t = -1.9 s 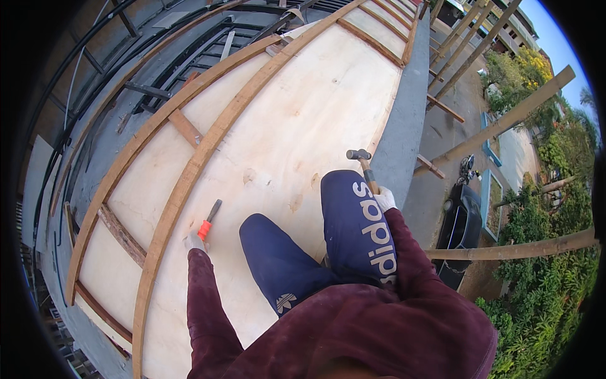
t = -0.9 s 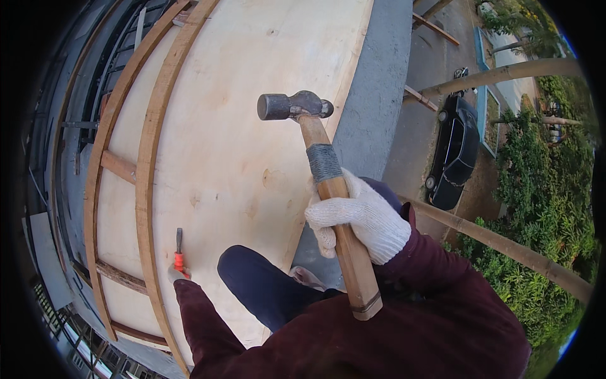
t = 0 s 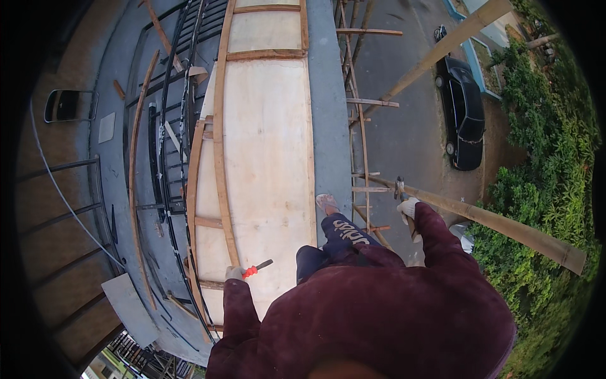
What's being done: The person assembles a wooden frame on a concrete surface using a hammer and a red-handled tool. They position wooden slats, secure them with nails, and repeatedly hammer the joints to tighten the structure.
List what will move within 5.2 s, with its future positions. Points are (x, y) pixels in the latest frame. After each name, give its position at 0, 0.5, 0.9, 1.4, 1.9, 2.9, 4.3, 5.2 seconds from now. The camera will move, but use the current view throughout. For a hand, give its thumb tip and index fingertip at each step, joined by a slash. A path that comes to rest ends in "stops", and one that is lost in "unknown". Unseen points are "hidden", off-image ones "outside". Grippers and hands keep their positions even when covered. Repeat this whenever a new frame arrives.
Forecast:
ball-peen hammer with wooden handle: (404, 202) (401, 197) (398, 194) (395, 139) (360, 97) (307, 46) (312, 51) (313, 52)
red-handled chisel: (253, 270) (247, 247) (256, 245) (252, 207) (259, 180) (251, 126) (253, 109) (267, 66)
left hand: (242, 271)/(242, 270) (237, 249)/(235, 247) (248, 243)/(250, 245) (243, 209)/(242, 211) (249, 180)/(251, 184) (242, 126)/(232, 135) (243, 107)/(235, 111) (269, 63)/(264, 60)
right hand: (397, 209)/(400, 212) (401, 248)/(403, 250) (403, 212)/(405, 214) (398, 157)/(399, 155) (404, 132)/(407, 133) (304, 45)/(308, 47) (317, 56)/(317, 57) (313, 58)/(316, 58)

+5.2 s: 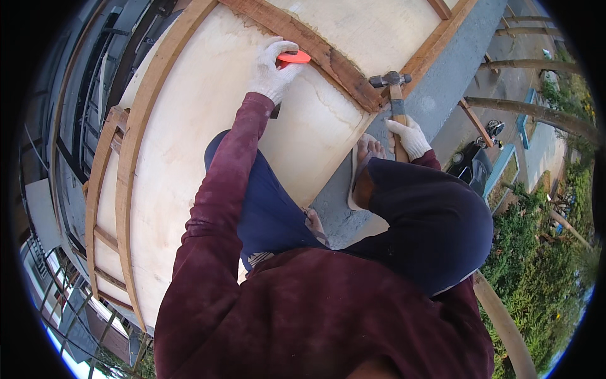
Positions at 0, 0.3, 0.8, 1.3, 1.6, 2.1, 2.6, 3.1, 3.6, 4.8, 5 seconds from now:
ball-peen hammer with wooden handle: (398, 109) (395, 112) (424, 94) (407, 106) (427, 80) (440, 18) (436, 24) (440, 27) (425, 26) (411, 68) (407, 65)
red-handled chisel: (286, 68) (298, 89) (279, 73) outside (337, 11) (336, 19) (335, 21) (334, 23) (331, 24) (321, 27) (320, 25)
left hand: (297, 65)/(293, 48) (294, 80)/(260, 71) (296, 76)/(283, 67) outside (345, 21)/(329, 13) (340, 30)/(321, 19) (341, 30)/(323, 20) (337, 31)/(324, 22) (335, 28)/(324, 20) (338, 14)/(343, 17) (340, 16)/(344, 19)
right hand: (387, 121)/(391, 121) (384, 122)/(387, 122) (412, 98)/(411, 106) (394, 115)/(394, 118) (416, 90)/(412, 92) outside/(430, 2) outside/(430, 2) (430, 1)/(430, 4) (409, 3)/(412, 6) (401, 86)/(415, 69) (398, 84)/(413, 68)

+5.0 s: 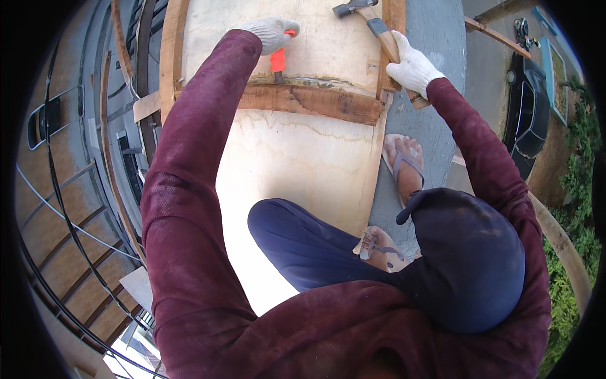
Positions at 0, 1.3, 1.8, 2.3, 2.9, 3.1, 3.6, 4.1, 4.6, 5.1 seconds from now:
ball-peen hammer with wooden handle: (384, 40) (378, 32) (378, 32) (378, 32) (378, 32) (378, 32) (378, 32) (390, 30) (410, 46) (378, 64)
red-handled chisel: (277, 59) (173, 154) (148, 123) (152, 112) (170, 113) (187, 151) (243, 200) (243, 196) (245, 194) (242, 190)
short stained wooden slat: (281, 98) (275, 64) (274, 71) (270, 62) (283, 104) (288, 65) (125, 148) (153, 183) stops
left hand: (286, 37)/(294, 35) (159, 161)/(149, 168) (151, 118)/(138, 130) (159, 111)/(143, 116) (156, 115)/(146, 121) (174, 164)/(171, 165) (243, 211)/(230, 216) (244, 208)/(229, 214) (244, 205)/(230, 211) (241, 202)/(227, 208)
right hand: (392, 65)/(398, 33) (374, 80)/(358, 49) (373, 91)/(361, 63) (369, 67)/(355, 43) (369, 158)/(362, 126) (410, 128)/(394, 86) (131, 58)/(116, 35) (404, 71)/(411, 68) (452, 85)/(453, 67) (419, 93)/(418, 83)

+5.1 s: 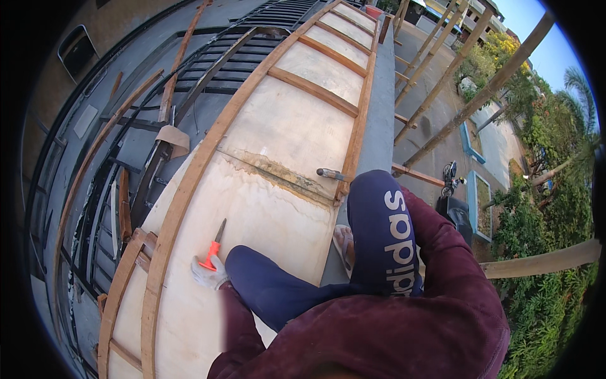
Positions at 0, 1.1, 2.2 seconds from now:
red-handled chisel: (215, 246) (220, 278) (222, 269)
left hand: (210, 256)/(194, 257) (225, 285)/(207, 287) (226, 279)/(207, 286)
right hand: (362, 193)/(361, 189) (356, 175)/(353, 173) (358, 171)/(352, 169)

